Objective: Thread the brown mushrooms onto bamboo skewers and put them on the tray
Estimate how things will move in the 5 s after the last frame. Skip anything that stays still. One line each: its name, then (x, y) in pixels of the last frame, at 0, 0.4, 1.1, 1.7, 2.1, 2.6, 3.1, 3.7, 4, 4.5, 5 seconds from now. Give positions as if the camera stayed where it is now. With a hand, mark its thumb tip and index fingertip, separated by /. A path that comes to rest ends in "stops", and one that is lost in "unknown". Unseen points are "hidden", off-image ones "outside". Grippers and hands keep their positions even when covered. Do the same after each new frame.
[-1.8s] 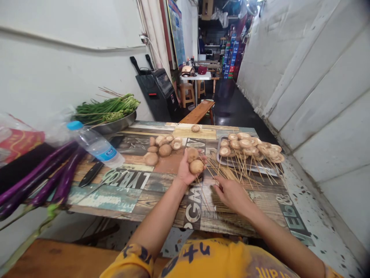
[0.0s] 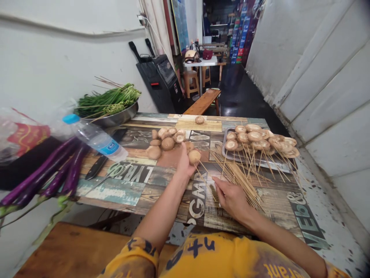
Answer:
bamboo skewer with two brown mushrooms: (193, 154) (196, 156) (198, 152) (202, 154) (203, 153) (204, 152) (199, 154) (198, 156) (198, 156) stops
thin bamboo skewer: (213, 178) (213, 179) (215, 175) (218, 175) (219, 176) (220, 175) (216, 177) (216, 182) (215, 182) (215, 181) (215, 178)
left hand: (183, 142)/(193, 147) (189, 143)/(196, 147) (199, 149)/(199, 149) (202, 151)/(204, 151) (204, 151)/(206, 151) (206, 151)/(207, 152) (188, 144)/(199, 144) (185, 144)/(195, 146) (186, 144)/(194, 146) (191, 146)/(198, 147) (186, 144)/(200, 147)
right hand: (217, 185)/(210, 177) (217, 185)/(211, 177) (219, 182)/(212, 175) (221, 180)/(213, 173) (220, 179)/(212, 174) (220, 179)/(213, 172) (217, 177)/(211, 175) (215, 180)/(208, 177) (215, 181)/(208, 180) (212, 178)/(207, 179) (211, 175)/(206, 176)

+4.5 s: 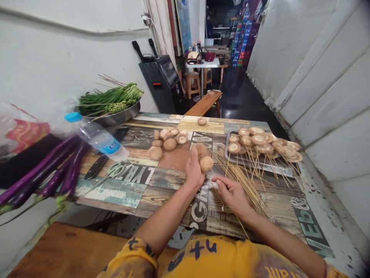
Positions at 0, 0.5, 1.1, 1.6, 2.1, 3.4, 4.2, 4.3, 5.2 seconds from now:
bamboo skewer with two brown mushrooms: (204, 159) (204, 160) (203, 161) (207, 163) (206, 163) (206, 164) (208, 164) stops
left hand: (195, 147)/(202, 149) (190, 146)/(204, 149) (196, 145)/(201, 149) (201, 148)/(205, 150) (196, 146)/(206, 149) (197, 145)/(205, 149) (204, 148)/(208, 153) (205, 149)/(209, 153) (206, 150)/(209, 152)

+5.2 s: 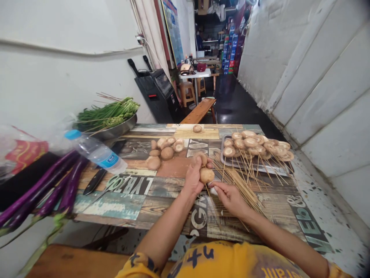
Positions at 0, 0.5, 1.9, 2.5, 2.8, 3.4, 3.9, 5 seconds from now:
bamboo skewer with two brown mushrooms: (205, 171) (205, 170) (206, 169) (196, 164) (199, 167) (205, 168) (203, 166) (201, 154)
thin bamboo skewer: (217, 189) (216, 189) (216, 186) (211, 183) (212, 184) (216, 183) (210, 183) (212, 175)
left hand: (201, 156)/(205, 158) (200, 157)/(204, 158) (204, 157)/(210, 161) (191, 151)/(195, 152) (197, 154)/(202, 155) (193, 154)/(207, 154) (199, 156)/(203, 159) (185, 154)/(189, 152)
right hand: (215, 187)/(209, 188) (216, 189)/(208, 191) (214, 182)/(209, 187) (213, 187)/(207, 189) (215, 187)/(209, 191) (216, 182)/(211, 183) (212, 187)/(207, 191) (214, 179)/(210, 179)

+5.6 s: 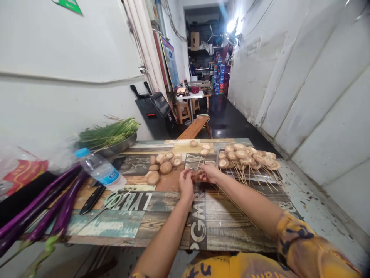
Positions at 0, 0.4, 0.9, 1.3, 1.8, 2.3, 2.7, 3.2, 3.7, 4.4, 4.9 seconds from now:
brown mushroom: hidden hidden hidden hidden (177, 159) (178, 163) (186, 166) (186, 172) (190, 168) stops
thin bamboo skewer: hidden hidden hidden hidden (203, 196) (199, 193) (205, 185) (205, 188) (205, 187) (203, 190) (205, 187)
left hand: (191, 171)/(189, 169) (191, 171)/(189, 168) (195, 172)/(194, 169) (187, 169)/(185, 166) (179, 161)/(175, 154) (180, 163)/(178, 158) (184, 166)/(184, 162) (186, 167)/(192, 163) (190, 165)/(190, 162) stops
right hand: (198, 165)/(199, 165) (217, 199)/(211, 191) (218, 200)/(213, 198) unknown

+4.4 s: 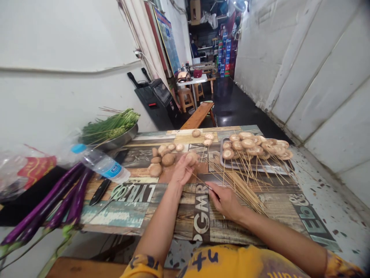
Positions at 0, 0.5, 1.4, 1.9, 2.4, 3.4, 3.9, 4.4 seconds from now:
brown mushroom: (191, 159) (192, 158) (192, 159) (191, 158) (193, 159) (195, 160) (202, 165) (200, 163)
left hand: (192, 157)/(191, 152) (191, 157)/(191, 153) (190, 156)/(193, 154) (188, 156)/(192, 153) (190, 156)/(193, 153) (189, 153)/(197, 153) (200, 157)/(203, 157) (196, 155)/(201, 153)
right hand: (211, 191)/(204, 183) (212, 189)/(205, 179) (211, 192)/(204, 185) (212, 189)/(206, 183) (213, 188)/(207, 181) (211, 185)/(205, 186) stops

